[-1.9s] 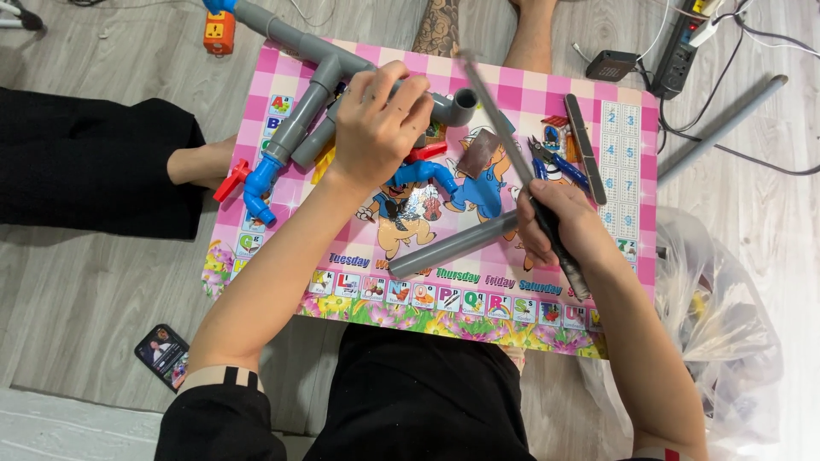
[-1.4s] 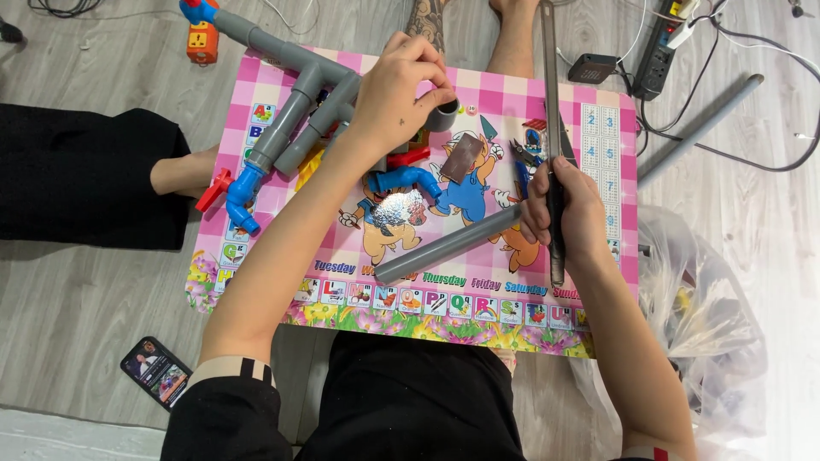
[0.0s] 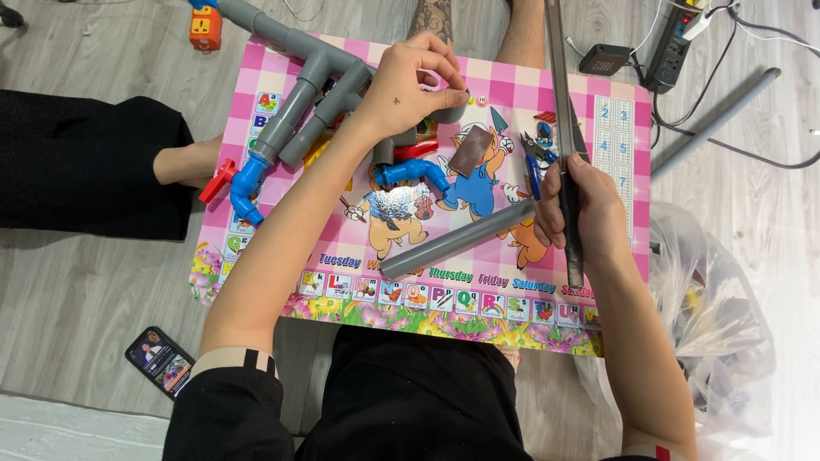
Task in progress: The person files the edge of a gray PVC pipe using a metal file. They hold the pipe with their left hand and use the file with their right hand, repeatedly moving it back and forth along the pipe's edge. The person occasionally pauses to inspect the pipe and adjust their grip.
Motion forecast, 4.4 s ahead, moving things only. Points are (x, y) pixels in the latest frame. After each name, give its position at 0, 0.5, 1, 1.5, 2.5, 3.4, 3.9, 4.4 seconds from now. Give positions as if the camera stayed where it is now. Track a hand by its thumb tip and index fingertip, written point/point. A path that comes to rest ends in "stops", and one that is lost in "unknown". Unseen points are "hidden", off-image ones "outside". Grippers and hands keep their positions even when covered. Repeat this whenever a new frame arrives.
long metal file with black handle: (564, 131) (560, 133) (557, 137) (545, 144) (539, 148) (540, 148) (544, 146) (543, 142)
left hand: (468, 104)/(460, 93) (473, 94)/(459, 93) (471, 104)/(459, 97) (471, 86)/(462, 89) (473, 88)/(470, 83) (487, 85)/(469, 87) (476, 74)/(472, 68) (464, 55)/(455, 19)
right hand: (576, 154)/(556, 189) (572, 156)/(551, 189) (568, 158)/(547, 191) (556, 165)/(536, 196) (553, 160)/(528, 188) stops

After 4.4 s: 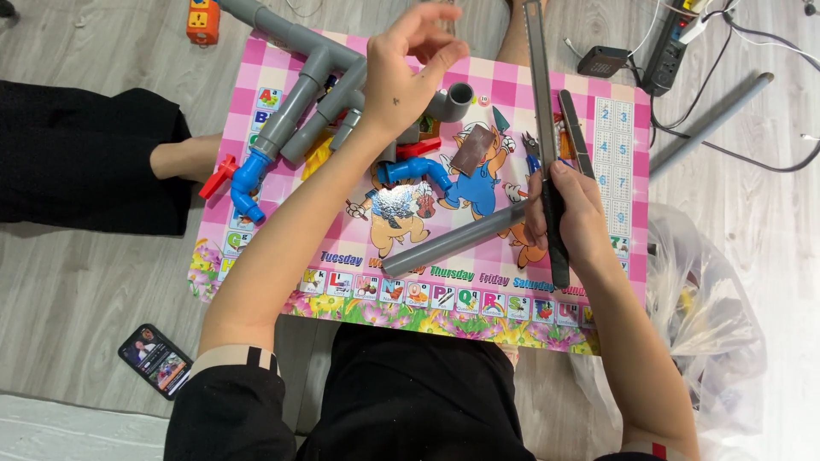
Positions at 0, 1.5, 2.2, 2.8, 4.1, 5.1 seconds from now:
long metal file with black handle: (546, 141) (556, 142) (620, 130) (615, 127) (599, 119) (588, 117)
short straight gray PVC pipe: (457, 239) (457, 239) (457, 239) (460, 228) (454, 213) (445, 213)
left hand: (468, 52)/(460, 17) (446, 34)/(454, 28) (487, 107)/(511, 91) (488, 223)/(498, 207) (519, 200)/(515, 192) (470, 83)/(452, 91)
right hand: (559, 164)/(532, 192) (559, 166)/(539, 181) (602, 155)/(589, 139) (597, 159)/(582, 143) (584, 160)/(564, 145) (570, 160)/(554, 147)

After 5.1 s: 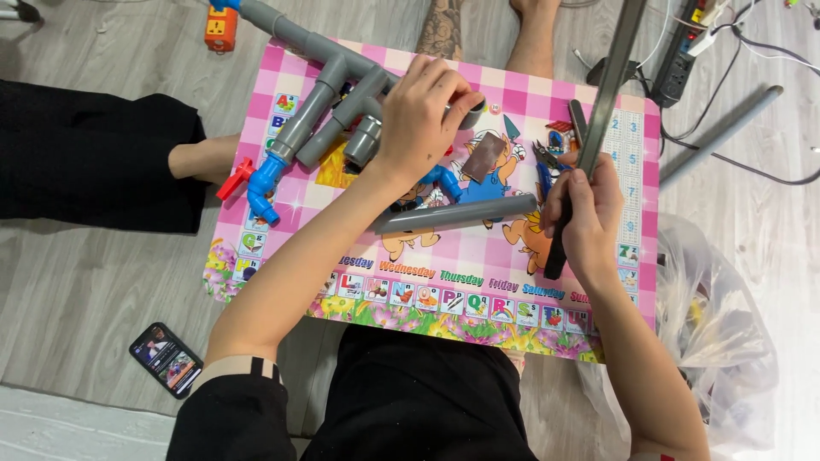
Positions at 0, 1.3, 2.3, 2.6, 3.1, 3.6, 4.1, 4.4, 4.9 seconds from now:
long metal file with black handle: (597, 128) (591, 122) (589, 138) (589, 136) (571, 142) (563, 145) (500, 157) (504, 156) (490, 166)
short straight gray PVC pipe: (455, 214) (455, 214) (464, 230) (460, 235) (468, 234) (479, 191) (464, 161) (459, 160) (445, 178)
left hand: (480, 92)/(462, 100) (472, 97)/(461, 81) (509, 231)/(498, 212) (502, 227)/(490, 210) (503, 220)/(498, 204) (506, 187)/(510, 159) (498, 154)/(490, 126) (489, 151)/(482, 130) (472, 163)/(473, 138)
right hand: (579, 170)/(563, 157) (572, 173)/(557, 159) (586, 174)/(558, 164) (583, 177)/(557, 167) (575, 180)/(543, 168) (573, 186)/(545, 157) (525, 194)/(509, 164) (530, 192)/(512, 165) (515, 199)/(495, 171)

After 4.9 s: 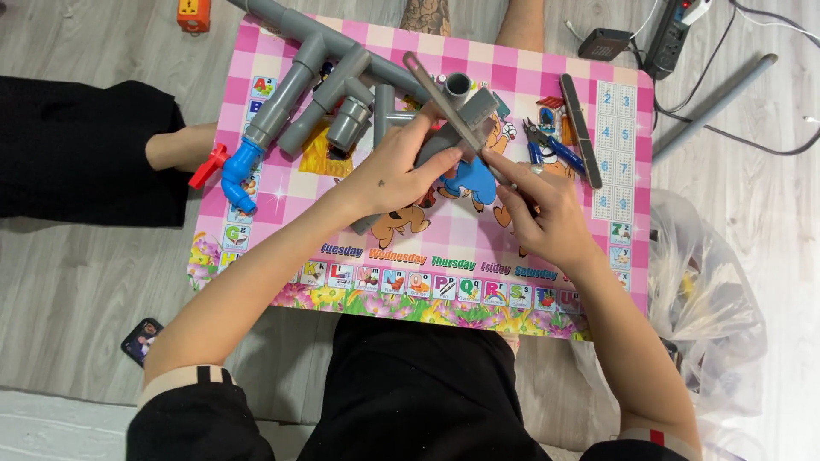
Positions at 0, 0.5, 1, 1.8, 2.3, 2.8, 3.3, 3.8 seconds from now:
long metal file with black handle: (474, 146) (467, 142) (465, 150) (464, 150) (461, 150) (465, 151) (469, 153) (548, 123)
short straight gray PVC pipe: (425, 160) (415, 167) (402, 152) (403, 154) (408, 168) (415, 183) (418, 186) (425, 199)
left hand: (456, 143)/(456, 117) (444, 147)/(447, 122) (428, 135)/(434, 124) (431, 139)/(438, 117) (436, 152)/(438, 139) (443, 160)/(441, 140) (447, 161)/(446, 144) (459, 180)/(459, 163)
right hand: (501, 181)/(480, 152) (498, 178)/(472, 146) (498, 187)/(474, 153) (495, 188)/(472, 153) (488, 184)/(466, 148) (489, 187)/(471, 148) (498, 184)/(475, 148) (559, 160)/(544, 115)

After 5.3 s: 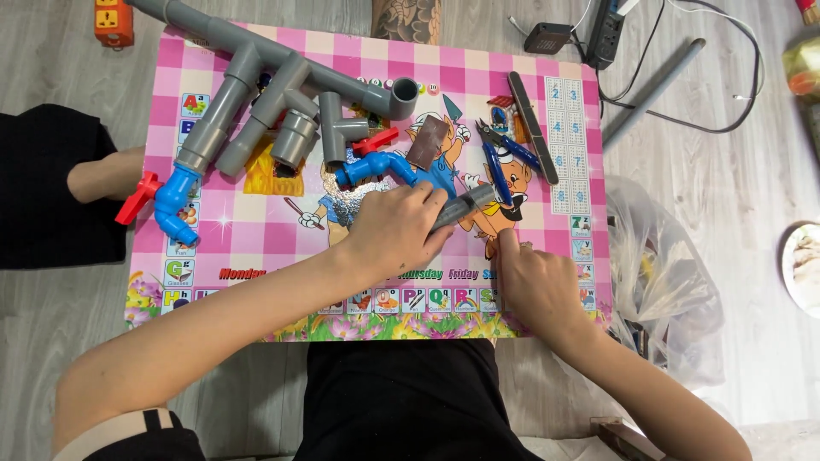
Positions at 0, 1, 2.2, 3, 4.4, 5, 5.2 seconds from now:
long metal file with black handle: (500, 262) (497, 235) (482, 226) (506, 243) (501, 243) (492, 222) (500, 241)
right hand: (510, 247)/(507, 249) (513, 253)/(508, 256) (504, 239)/(500, 240) (521, 256)/(520, 260) (514, 258)/(513, 262) (508, 239)/(503, 242) (513, 258)/(514, 263)

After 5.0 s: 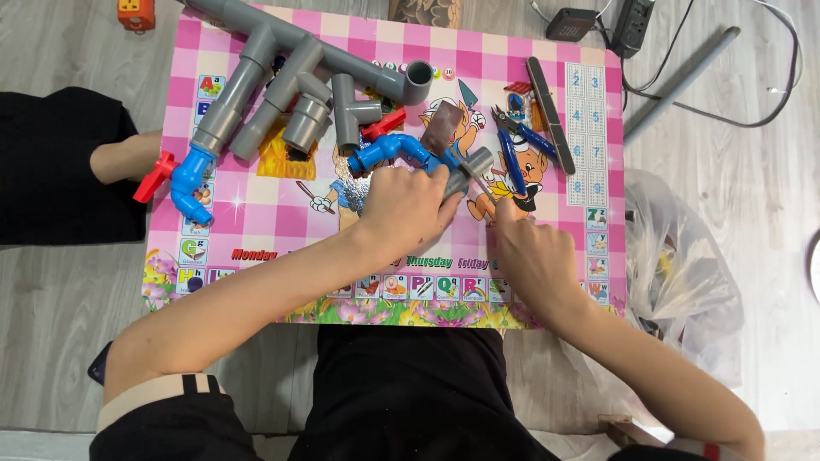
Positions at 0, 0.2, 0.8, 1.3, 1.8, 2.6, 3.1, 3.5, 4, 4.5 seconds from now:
long metal file with black handle: (500, 209) (507, 228) (494, 204) (488, 205) (498, 208) (499, 218) (490, 209) (494, 204) (499, 209) (506, 213)
right hand: (516, 226)/(510, 229) (520, 245)/(521, 250) (510, 225)/(506, 222) (495, 212)/(497, 215) (513, 222)/(509, 228) (512, 228)/(511, 234) (510, 225)/(509, 228) (508, 219)/(505, 224) (512, 227)/(511, 227) (518, 223)/(516, 227)

